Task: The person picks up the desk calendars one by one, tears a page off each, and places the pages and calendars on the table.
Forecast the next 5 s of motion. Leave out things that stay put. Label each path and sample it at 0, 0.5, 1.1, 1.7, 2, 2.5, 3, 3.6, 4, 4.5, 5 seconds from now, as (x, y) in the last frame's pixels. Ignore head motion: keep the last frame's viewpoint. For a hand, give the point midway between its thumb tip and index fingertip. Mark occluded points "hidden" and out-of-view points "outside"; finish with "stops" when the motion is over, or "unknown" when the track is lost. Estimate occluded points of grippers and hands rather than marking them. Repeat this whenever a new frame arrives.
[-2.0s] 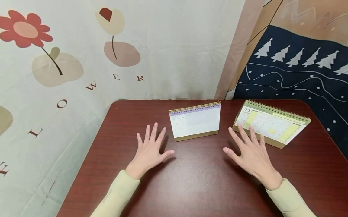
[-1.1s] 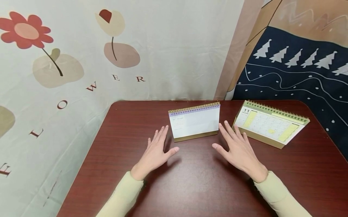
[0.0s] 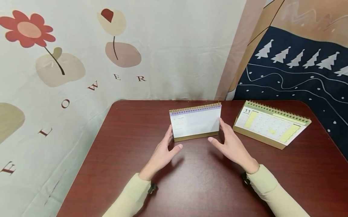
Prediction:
purple and white desk calendar: (196, 122) (198, 122) (203, 124) (206, 123) (206, 123) (207, 122) (207, 121) (209, 121) stops
left hand: (171, 134) (172, 133) (174, 134) (176, 132) (177, 133) (179, 133) stops
right hand: (210, 129) (214, 129) (219, 130) (221, 130) (221, 130) (221, 129) (212, 129) (196, 131) stops

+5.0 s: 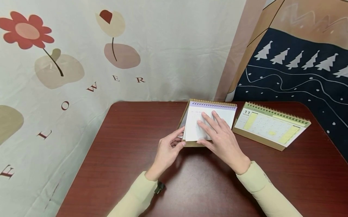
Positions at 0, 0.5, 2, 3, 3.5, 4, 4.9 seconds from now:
right hand: (194, 133) (195, 133) (201, 139) (204, 141) (206, 140) (208, 141) (218, 131)

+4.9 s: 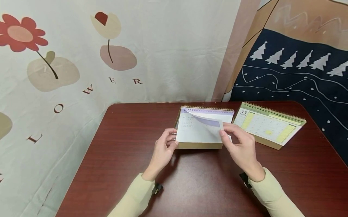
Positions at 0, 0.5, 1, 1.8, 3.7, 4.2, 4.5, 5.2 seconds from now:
purple and white desk calendar: (204, 127) (203, 128) (203, 129) (202, 131) (173, 125) (175, 122) stops
purple and white calendar page: (213, 121) (214, 120) (218, 116) (222, 116) (281, 102) (246, 120) (236, 129) (214, 138)
left hand: (173, 138) (173, 138) (173, 138) (172, 139) (143, 136) (147, 134) (148, 133) (149, 131)
right hand: (216, 131) (222, 122) (228, 112) (229, 107) (300, 97) (264, 111) (248, 121) (220, 135)

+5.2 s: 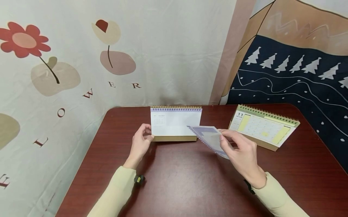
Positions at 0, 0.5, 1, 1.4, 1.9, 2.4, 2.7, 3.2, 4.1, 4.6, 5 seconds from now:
purple and white calendar page: (211, 139) (199, 145) (190, 148) (184, 155) (195, 159) (192, 161) (191, 163) (192, 166) stops
right hand: (217, 136) (204, 143) (193, 152) (183, 159) (179, 168) (176, 175) (176, 178) (175, 177) (190, 161) (200, 155) (210, 147)

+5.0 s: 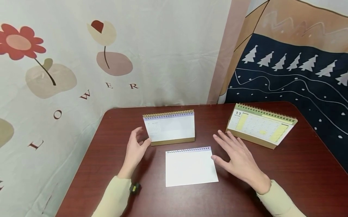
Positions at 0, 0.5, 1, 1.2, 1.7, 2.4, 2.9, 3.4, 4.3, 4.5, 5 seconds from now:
green and yellow desk calendar: (260, 126) (260, 126) (260, 126) (260, 126) (260, 126) (260, 126) (260, 126) (260, 126) (258, 127) (257, 128) (252, 129)
left hand: (141, 134) (143, 136) (162, 136) (174, 137) (201, 141) (222, 129) (227, 122) (228, 123) (224, 128) (222, 128) (218, 128)
right hand: (208, 147) (227, 137) (247, 129) (259, 125) (285, 119) (291, 118) (290, 118) (288, 118) (287, 119) (284, 118) (279, 119)

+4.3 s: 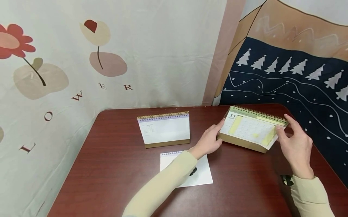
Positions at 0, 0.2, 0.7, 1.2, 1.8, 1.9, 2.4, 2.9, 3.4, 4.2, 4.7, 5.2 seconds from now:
green and yellow desk calendar: (252, 129) (251, 130) (246, 131) (243, 133) (238, 134) stops
left hand: (219, 129) (217, 130) (213, 130) (211, 132) (208, 136) (208, 136) (206, 137) (207, 137) (208, 138) (207, 139) stops
right hand: (279, 120) (277, 120) (271, 120) (268, 122) (264, 121) (263, 120) (249, 125) (219, 140) (216, 140) stops

